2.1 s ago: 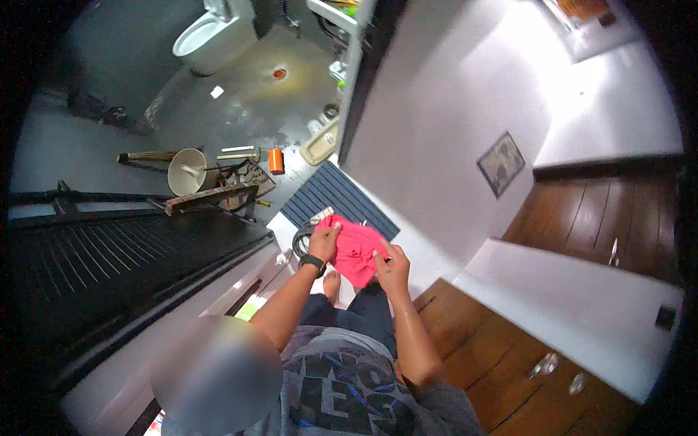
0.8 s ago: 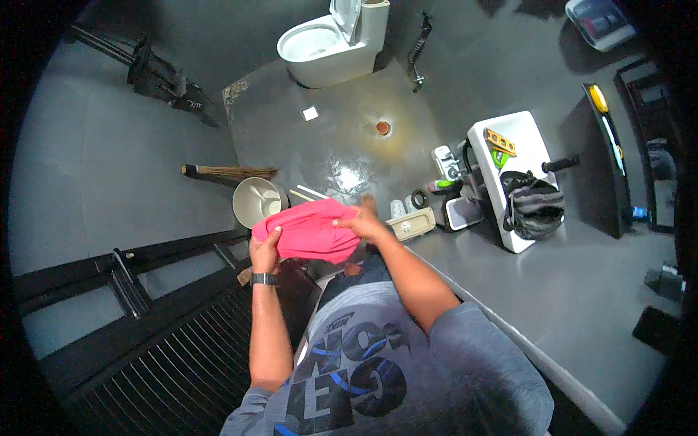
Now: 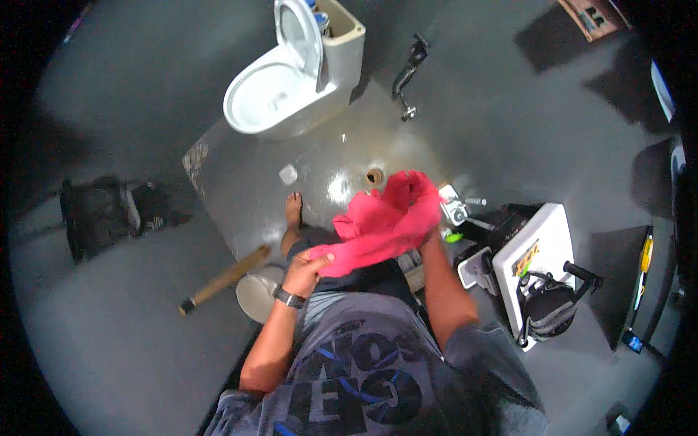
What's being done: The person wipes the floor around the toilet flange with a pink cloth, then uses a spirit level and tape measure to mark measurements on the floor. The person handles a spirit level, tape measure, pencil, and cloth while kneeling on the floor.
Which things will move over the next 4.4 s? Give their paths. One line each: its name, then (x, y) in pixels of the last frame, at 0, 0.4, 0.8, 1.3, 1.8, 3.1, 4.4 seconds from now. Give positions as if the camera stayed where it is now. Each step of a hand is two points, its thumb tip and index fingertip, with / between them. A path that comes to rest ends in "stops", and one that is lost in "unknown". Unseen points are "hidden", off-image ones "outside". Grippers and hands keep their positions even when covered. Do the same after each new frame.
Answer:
pink cloth: (382, 223) (309, 218) (288, 207) (363, 188) (413, 180) (415, 166) (422, 170)
left hand: (328, 258)/(333, 251) (301, 234)/(312, 220) (280, 197)/(276, 194) (296, 122)/(295, 99) (294, 114)/(291, 87) stops
right hand: (434, 203)/(414, 196) (316, 215)/(327, 209) (291, 196)/(298, 193) (385, 185)/(376, 179) (425, 175)/(428, 189) (409, 155)/(423, 166) (423, 156)/(435, 158)

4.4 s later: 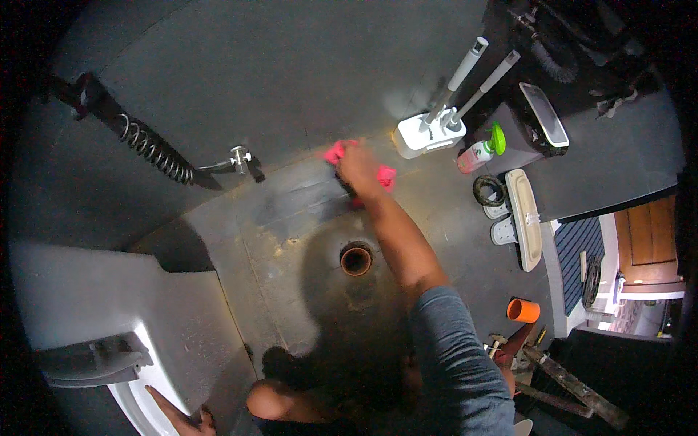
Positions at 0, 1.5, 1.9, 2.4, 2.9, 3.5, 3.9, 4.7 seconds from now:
pink cloth: (360, 169) (421, 257) (432, 294) (471, 324) (412, 204) (370, 174) (331, 183) (303, 288)
left hand: (205, 408)/(150, 390) (191, 407)/(150, 389) (189, 403)/(150, 385) (195, 401)/(153, 385) (198, 407)/(151, 387) (204, 409)/(153, 392) (212, 414)/(153, 394) (201, 404)/(152, 387)
right hand: (333, 162)/(341, 140) (404, 273)/(404, 251) (416, 313)/(414, 294) (469, 323)/(460, 314) (382, 195)/(398, 177) (344, 185)/(363, 163) (303, 210)/(318, 177) (285, 322)/(287, 292)

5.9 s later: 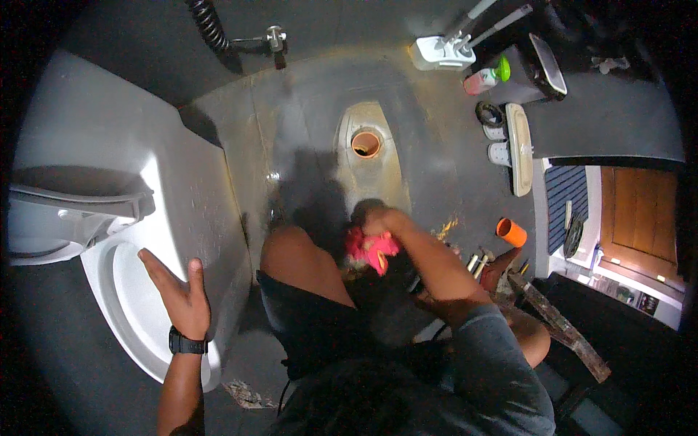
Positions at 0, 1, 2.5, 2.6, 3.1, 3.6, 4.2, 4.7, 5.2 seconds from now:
pink cloth: (371, 247) (351, 209) (430, 178) (430, 178) (425, 168) (397, 226) (349, 228) (325, 215) (400, 222)
right hand: (361, 231)/(364, 224) (334, 234)/(329, 215) (438, 135)/(439, 143) (441, 144)/(446, 143) (403, 169)/(413, 150) (368, 224)/(389, 203) (311, 230)/(329, 201) (288, 216)/(280, 195) (389, 199)/(386, 196)

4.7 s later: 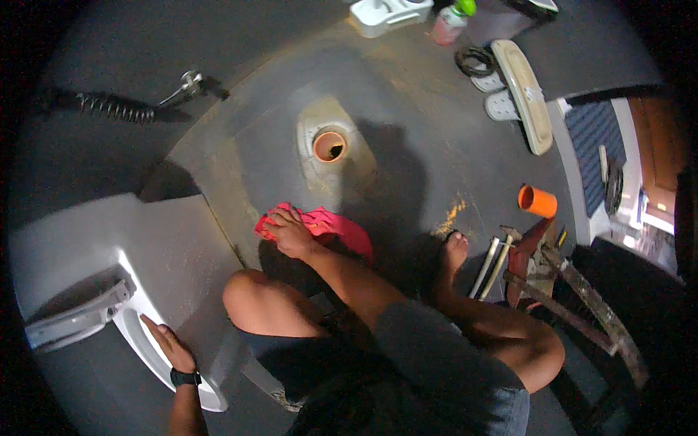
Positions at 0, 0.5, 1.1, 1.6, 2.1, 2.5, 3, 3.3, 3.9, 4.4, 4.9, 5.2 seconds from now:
pink cloth: (316, 228) (393, 221) (420, 164) (414, 150) (420, 213) (394, 241) (396, 239) (374, 236) (278, 174) (259, 119) (305, 77) (341, 73)
left hand: (158, 327)/(142, 316) (162, 327)/(144, 315) (167, 331)/(148, 317) (163, 336)/(145, 320) (165, 332)/(146, 318) (168, 326)/(148, 315) (171, 326)/(149, 315) (171, 330)/(147, 316) (172, 337)/(149, 323) (170, 341)/(150, 326) stops
right hand: (279, 239)/(266, 221) (372, 200)/(373, 194) (414, 163)/(419, 140) (380, 148)/(386, 117) (382, 225)/(400, 197) (349, 270)/(346, 248) (376, 258)/(380, 225) (353, 258)/(347, 229) (256, 179)/(264, 149) (239, 116)/(251, 94) (294, 65)/(313, 48) (327, 65)/(340, 49)

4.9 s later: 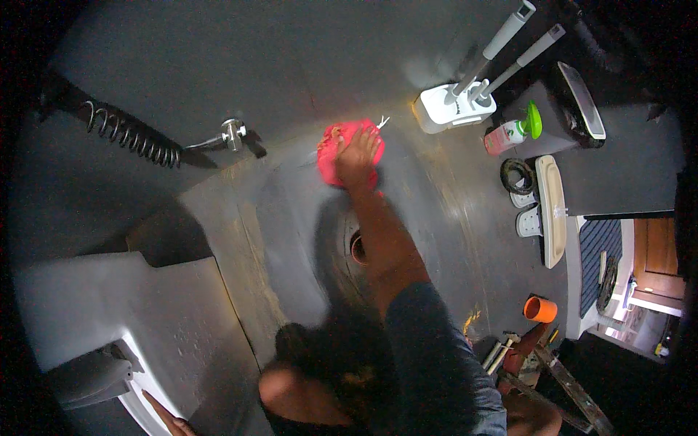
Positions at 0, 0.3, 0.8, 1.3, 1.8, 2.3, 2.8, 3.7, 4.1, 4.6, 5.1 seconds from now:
pink cloth: (350, 155) (388, 160) (434, 225) (425, 311) (352, 339) (372, 335) (537, 298) (645, 314) (622, 280) (594, 262) (594, 262)
right hand: (341, 137)/(365, 123) (376, 148)/(391, 132) (424, 223)/(442, 202) (415, 315)/(431, 294) (467, 331)/(465, 332) (451, 326)/(458, 325) (569, 269)/(571, 270) (669, 298)/(661, 285) (639, 269)/(632, 258) unknown

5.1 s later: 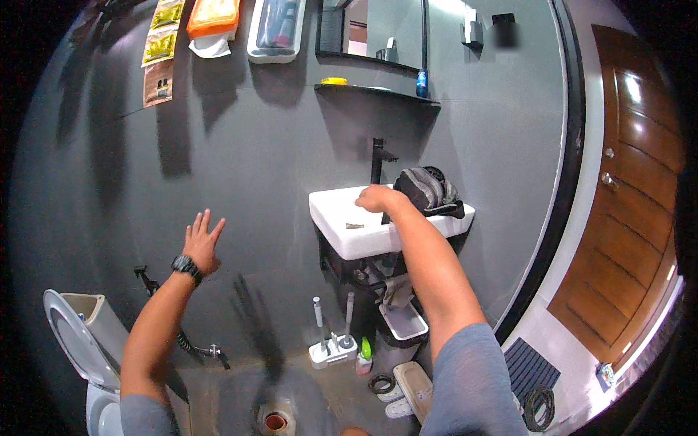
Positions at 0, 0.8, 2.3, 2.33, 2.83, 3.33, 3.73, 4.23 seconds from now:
yellow spirit level: (354, 226) (386, 226) outside outside outside outside outside (303, 399)
yellow pencil: hidden hidden hidden hidden (341, 433) outside outside outside
left hand: (214, 263)/(220, 221) (233, 242)/(226, 183) (334, 423)/(348, 434) (335, 428)/outside (334, 434)/outside (327, 433)/outside (323, 433)/(327, 435) (304, 400)/(307, 393)
right hand: (356, 206)/(363, 203) (361, 236)/(368, 237) outside/(346, 430) outside/(343, 433) outside outside outside outside

